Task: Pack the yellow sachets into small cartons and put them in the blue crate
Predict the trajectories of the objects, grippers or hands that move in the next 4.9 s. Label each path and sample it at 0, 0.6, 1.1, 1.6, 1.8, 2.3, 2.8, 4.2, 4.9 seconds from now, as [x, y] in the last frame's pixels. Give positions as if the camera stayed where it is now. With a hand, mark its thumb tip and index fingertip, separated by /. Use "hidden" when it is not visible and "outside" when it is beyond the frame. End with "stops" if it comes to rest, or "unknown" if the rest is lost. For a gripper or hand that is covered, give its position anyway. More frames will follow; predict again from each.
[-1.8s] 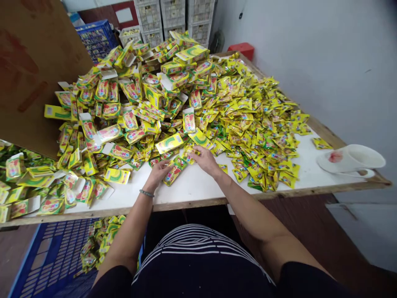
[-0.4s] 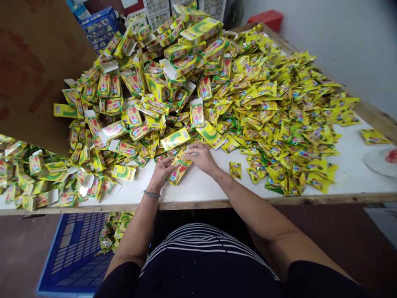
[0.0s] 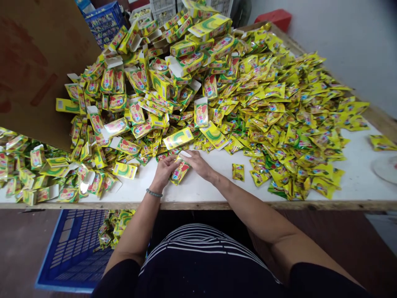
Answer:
small yellow carton: [180, 171] [177, 169] [179, 171] [175, 174] [171, 179] [116, 217] hidden hidden hidden
bunch of yellow and green sachets: hidden hidden hidden hidden hidden hidden [168, 157] [177, 165] [171, 161]
left hand: [182, 162]/[180, 156] [179, 160]/[174, 154] [180, 161]/[174, 156] [177, 161]/[174, 156] [171, 166]/[171, 161] [116, 204]/[117, 203] [144, 169]/[141, 178] [162, 159]/[157, 160] [168, 161]/[162, 156]
right hand: [181, 156]/[178, 163] [181, 158]/[178, 155] [181, 158]/[181, 160] [181, 165]/[175, 162] [175, 171]/[168, 167] [163, 158]/[154, 156] [172, 154]/[166, 151] [175, 168]/[177, 161] [166, 162]/[170, 156]

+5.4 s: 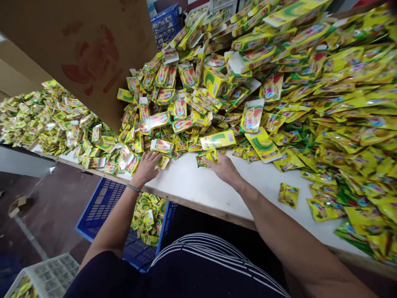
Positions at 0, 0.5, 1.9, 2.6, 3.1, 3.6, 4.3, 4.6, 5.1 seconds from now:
small yellow carton: [158, 161] [194, 164] [197, 169] [197, 167] [198, 168] [193, 168] [188, 169] [132, 205] hidden
small yellow carton: [218, 140] [218, 140] [218, 140] [218, 140] [218, 140] [218, 140] [215, 139] [209, 143] [195, 157]
bunch of yellow and green sachets: [207, 158] [217, 148] hidden hidden hidden hidden hidden hidden hidden
left hand: [155, 169]/[162, 156] [196, 162]/[194, 159] [201, 158]/[199, 154] [201, 158]/[196, 151] [201, 159]/[195, 152] [195, 156]/[194, 152] [187, 156]/[187, 155] [144, 189]/[143, 185] [199, 151]/[194, 146]
right hand: [204, 158]/[208, 158] [211, 148]/[216, 151] [204, 155]/[201, 164] [202, 158]/[200, 154] [202, 156]/[201, 157] [199, 163]/[194, 156] [207, 145]/[206, 137] [215, 148]/[214, 138] [203, 147]/[202, 148]

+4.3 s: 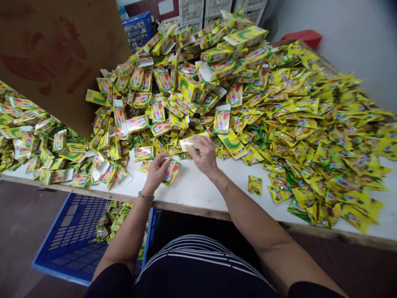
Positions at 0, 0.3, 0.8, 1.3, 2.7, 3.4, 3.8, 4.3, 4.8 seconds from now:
small yellow carton: [171, 172] [111, 220] hidden hidden hidden hidden hidden hidden hidden
small yellow carton: [194, 142] [190, 145] [177, 159] [175, 165] [176, 171] [177, 169] [176, 170] [179, 173] [178, 174]
yellow-green sachet: hidden hidden hidden [195, 152] [184, 159] [183, 158] [181, 157] hidden hidden
yellow sachet: hidden hidden hidden hidden hidden hidden [195, 148] [195, 154] [191, 163]
left hand: [169, 160]/[168, 158] [124, 200]/[124, 195] [180, 153]/[175, 149] [176, 158]/[172, 155] [182, 161]/[179, 157] [181, 159]/[178, 156] [180, 161]/[176, 157] [183, 164]/[180, 160] [184, 166]/[181, 161]
right hand: [187, 147]/[185, 140] [194, 150]/[193, 140] [183, 149]/[183, 151] [194, 149]/[192, 148] [185, 154]/[192, 157] [194, 145]/[191, 143] [196, 148]/[195, 144] [197, 149]/[191, 147] [190, 157]/[186, 153]

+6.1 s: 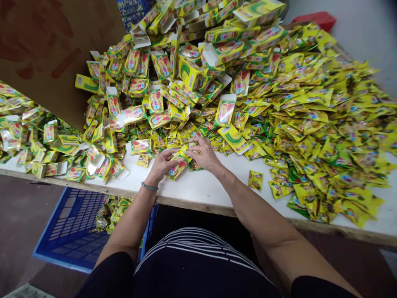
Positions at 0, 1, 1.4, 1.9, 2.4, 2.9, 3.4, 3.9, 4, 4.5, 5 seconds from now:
small yellow carton: [177, 168] [173, 160] [176, 163] [178, 165] [174, 165] [154, 180] hidden hidden hidden hidden hidden
green sachet: [195, 166] [195, 166] [195, 166] [195, 166] [195, 166] [195, 166] [202, 162] [199, 162] [198, 161] [195, 161] [198, 175]
bunch of green and yellow sachets: hidden hidden hidden hidden hidden hidden hidden [202, 143] [200, 143] [209, 138] [205, 143]
left hand: [183, 162]/[181, 152] [175, 150]/[169, 142] [178, 153]/[172, 146] [180, 155]/[174, 149] [175, 153]/[172, 148] [159, 170]/[159, 168] [169, 160]/[167, 165] [200, 152]/[194, 144] [196, 153]/[192, 148] [193, 145]/[187, 145] [195, 150]/[188, 145]
right hand: [186, 151]/[188, 154] [179, 152]/[178, 150] [180, 152]/[179, 149] [181, 152]/[181, 152] [180, 157]/[175, 155] [196, 143]/[198, 151] [198, 160]/[200, 156] [209, 147]/[203, 142] [209, 146]/[203, 139] [208, 138]/[210, 130] [202, 138]/[202, 137]

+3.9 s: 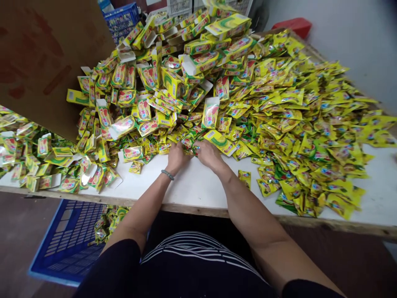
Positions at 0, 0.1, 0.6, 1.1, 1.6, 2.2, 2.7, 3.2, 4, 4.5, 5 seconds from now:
small yellow carton: [133, 153] [133, 153] [133, 153] [133, 153] [133, 153] [133, 153] [130, 154] [140, 158] [172, 161] [175, 170] [172, 172]
green sachet: [186, 166] [185, 165] [182, 165] [184, 180] stops
bunch of green and yellow sachets: [191, 147] [189, 147] [196, 142] [193, 147] [182, 153] [186, 153] [187, 151] [181, 156] [191, 146] [186, 155] [180, 155]
left hand: [191, 155]/[184, 148] [187, 157]/[183, 152] [182, 150]/[177, 149] [184, 154]/[177, 150] [181, 159]/[175, 151] [174, 156]/[169, 151] [135, 154]/[125, 152] [138, 154]/[132, 156] [172, 158]/[168, 157] [176, 160]/[176, 161] [177, 165]/[176, 159]
right hand: [198, 150]/[192, 146] [198, 150]/[192, 143] [196, 142]/[197, 134] [189, 143]/[190, 141] [181, 144]/[186, 148] [180, 150]/[184, 147] [182, 150]/[184, 146] [176, 156]/[176, 153] [181, 144]/[182, 141] [182, 157]/[180, 153] [176, 152]/[180, 151]

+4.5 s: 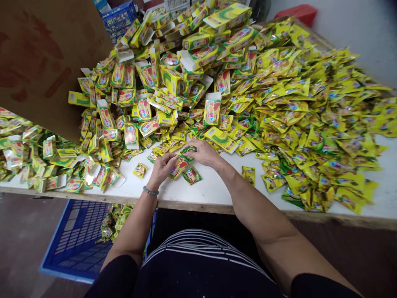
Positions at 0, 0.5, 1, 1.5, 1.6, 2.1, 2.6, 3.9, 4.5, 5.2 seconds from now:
small yellow carton: [178, 168] [174, 170] [176, 169] [173, 170] [173, 170] [170, 162] [171, 165] [173, 170] [168, 170] hidden
bunch of green and yellow sachets: [189, 152] [182, 153] [180, 154] hidden hidden hidden hidden hidden hidden hidden
left hand: [178, 158]/[178, 159] [180, 163]/[178, 157] [179, 161]/[177, 154] [176, 161]/[174, 156] [175, 159]/[174, 154] [169, 152]/[164, 147] [171, 155]/[166, 150] [173, 158]/[173, 154] [169, 157]/[167, 152] [145, 170]/[136, 166]
right hand: [184, 155]/[182, 150] [178, 150]/[182, 148] [177, 149]/[182, 152] [177, 157]/[177, 163] [177, 156]/[176, 160] [177, 152]/[178, 143] [177, 155]/[174, 149] [179, 158]/[176, 159] [172, 161]/[168, 159] [189, 146]/[191, 140]

